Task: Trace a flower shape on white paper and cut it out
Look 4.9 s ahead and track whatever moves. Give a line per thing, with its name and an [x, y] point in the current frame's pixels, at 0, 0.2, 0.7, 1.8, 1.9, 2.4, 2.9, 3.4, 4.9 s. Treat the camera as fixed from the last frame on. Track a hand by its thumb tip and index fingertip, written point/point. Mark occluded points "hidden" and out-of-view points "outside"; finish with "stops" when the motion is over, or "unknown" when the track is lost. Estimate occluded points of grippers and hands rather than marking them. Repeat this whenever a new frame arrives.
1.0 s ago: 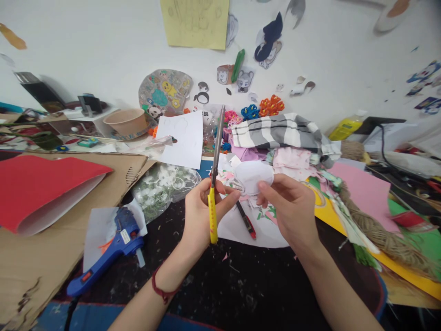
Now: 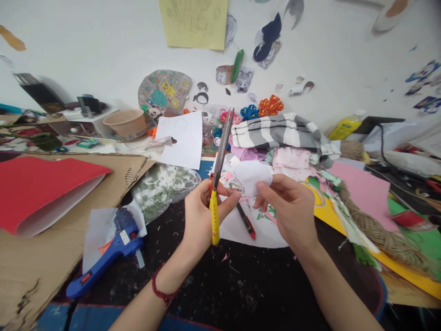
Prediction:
yellow and red handled scissors: [215, 183] [214, 182] [214, 183] [204, 180] [205, 181] [218, 184] [219, 184] [218, 182] [222, 186]
white paper flower cutout: [252, 177] [251, 177] [252, 176] [242, 189] [241, 189] [247, 195] [254, 193] [253, 193] [252, 190]
left hand: [242, 193]/[225, 197] [241, 194]/[224, 197] [241, 193]/[224, 198] [230, 188]/[214, 195] [231, 189]/[215, 195] [240, 195]/[227, 198] [243, 196]/[230, 197] [242, 195]/[227, 197] [246, 200]/[231, 201]
right hand: [257, 184]/[258, 188] [255, 185]/[256, 189] [245, 195]/[245, 194] [235, 204]/[234, 202] [236, 203]/[234, 199] [252, 188]/[252, 188] [259, 182]/[259, 181] stops

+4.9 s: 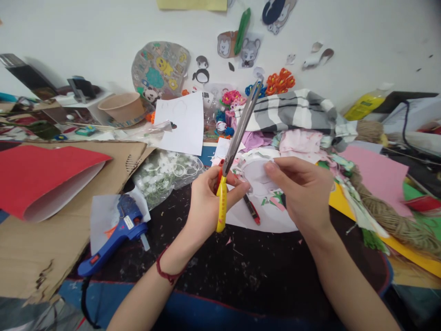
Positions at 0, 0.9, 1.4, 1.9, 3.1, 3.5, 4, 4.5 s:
right hand: [265, 165]/[266, 165] [272, 162]/[274, 161] [272, 163]/[274, 162] [271, 164]/[273, 163] [248, 184]/[248, 185] [245, 188]/[248, 190] [248, 186]/[249, 186] [246, 190]/[248, 187]

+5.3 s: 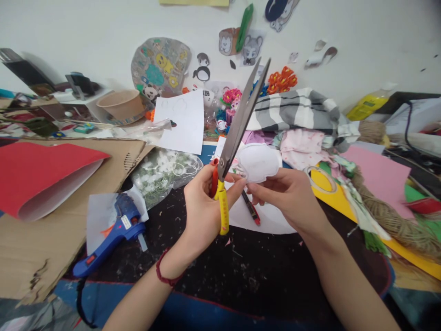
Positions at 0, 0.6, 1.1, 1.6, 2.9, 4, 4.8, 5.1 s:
yellow and red handled scissors: [222, 171] [218, 171] [220, 172] [218, 170] [228, 178] [233, 184] stops
white paper flower cutout: [258, 164] [260, 163] [257, 162] [258, 158] [312, 131] [285, 147] stops
left hand: [247, 181]/[233, 184] [244, 180]/[231, 184] [246, 181]/[232, 185] [242, 178]/[228, 184] [223, 194]/[216, 186] [234, 199]/[226, 188] [239, 200]/[223, 189] [238, 201]/[224, 187]
right hand: [245, 187]/[245, 182] [248, 187]/[248, 183] [245, 190]/[249, 186] [252, 181]/[259, 185] [297, 159]/[294, 170] [273, 176]/[274, 182] [271, 179]/[272, 180] [271, 179]/[273, 180]

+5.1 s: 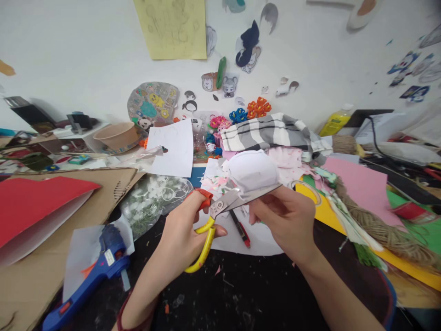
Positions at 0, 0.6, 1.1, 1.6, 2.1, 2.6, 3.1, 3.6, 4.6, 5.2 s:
white paper flower cutout: [252, 172] [247, 173] [241, 174] [236, 176] [236, 177] [235, 176] [237, 174] [234, 173] [236, 170] [241, 170]
right hand: [247, 201]/[247, 202] [248, 198]/[249, 200] [247, 198]/[248, 199] [249, 197]/[250, 199] [250, 198]/[249, 199] [249, 198]/[249, 200] [249, 196]/[250, 199] [248, 194]/[248, 194] [248, 192]/[247, 189] [253, 190]/[253, 192]

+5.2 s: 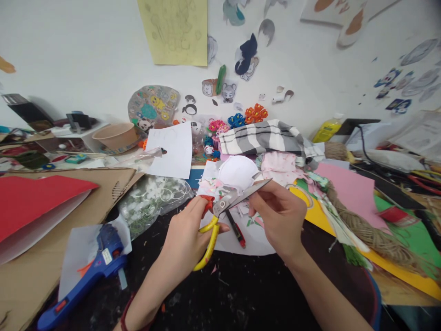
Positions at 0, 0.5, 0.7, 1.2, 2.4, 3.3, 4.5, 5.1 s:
white paper flower cutout: [238, 173] [235, 175] [234, 175] [238, 173] [240, 172] [239, 173] [243, 176] [249, 174]
right hand: [249, 192]/[249, 193] [249, 190]/[248, 189] [248, 191]/[248, 191] [250, 190]/[249, 191] [251, 191]/[253, 191] [252, 187]/[252, 188] [272, 176]/[259, 183] [263, 177]/[260, 181]

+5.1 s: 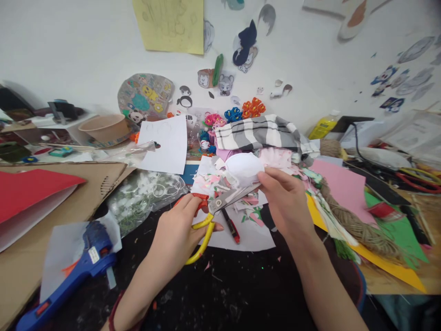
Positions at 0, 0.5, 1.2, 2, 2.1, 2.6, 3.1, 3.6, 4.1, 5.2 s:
yellow and red handled scissors: [216, 204] [202, 198] [205, 204] [185, 191] [183, 191] [191, 196] [189, 205] [187, 210] [188, 208] [207, 209]
white paper flower cutout: [245, 169] [262, 158] [270, 154] [226, 181] [226, 184] [224, 186] [222, 187] [217, 192] [220, 191] [240, 200]
left hand: [216, 218]/[206, 214] [201, 213]/[193, 206] [204, 212]/[192, 210] [218, 200]/[203, 203] [216, 201]/[202, 203] [220, 207]/[207, 205] [217, 206]/[204, 207] [215, 206]/[201, 210] [215, 205]/[204, 208] [208, 218]/[196, 207]
right hand: [259, 173]/[256, 177] [273, 166]/[270, 169] [271, 168]/[277, 168] [235, 191]/[238, 186] [234, 191]/[237, 186] [233, 191]/[236, 186] [231, 192]/[235, 186] [219, 208]/[225, 205] [220, 206]/[227, 204] [238, 194]/[240, 194]

